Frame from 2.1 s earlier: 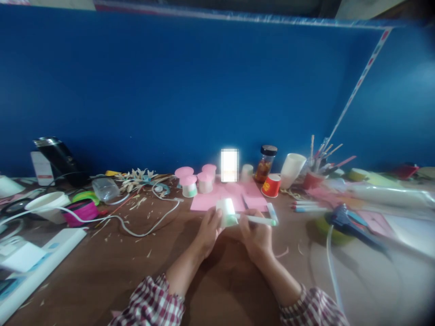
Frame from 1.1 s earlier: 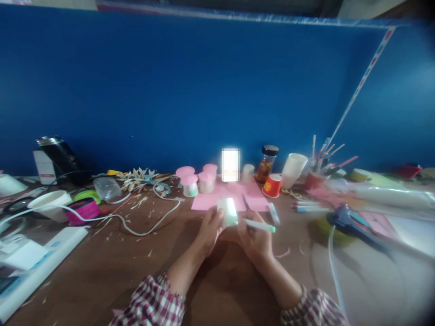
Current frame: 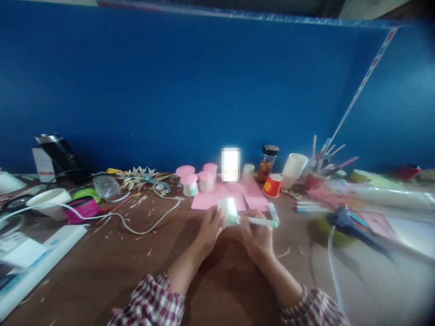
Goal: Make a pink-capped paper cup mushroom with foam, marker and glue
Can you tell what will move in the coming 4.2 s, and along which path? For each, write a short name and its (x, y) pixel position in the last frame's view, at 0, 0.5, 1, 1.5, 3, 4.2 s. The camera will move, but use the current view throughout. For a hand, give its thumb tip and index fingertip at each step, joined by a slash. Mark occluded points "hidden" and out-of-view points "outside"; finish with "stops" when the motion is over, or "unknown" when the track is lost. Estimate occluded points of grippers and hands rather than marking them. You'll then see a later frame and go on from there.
left hand: (222, 209)/(224, 207) (221, 208)/(223, 206) (222, 208)/(224, 207) (222, 209)/(225, 207) (219, 207)/(224, 205) (214, 204)/(223, 207)

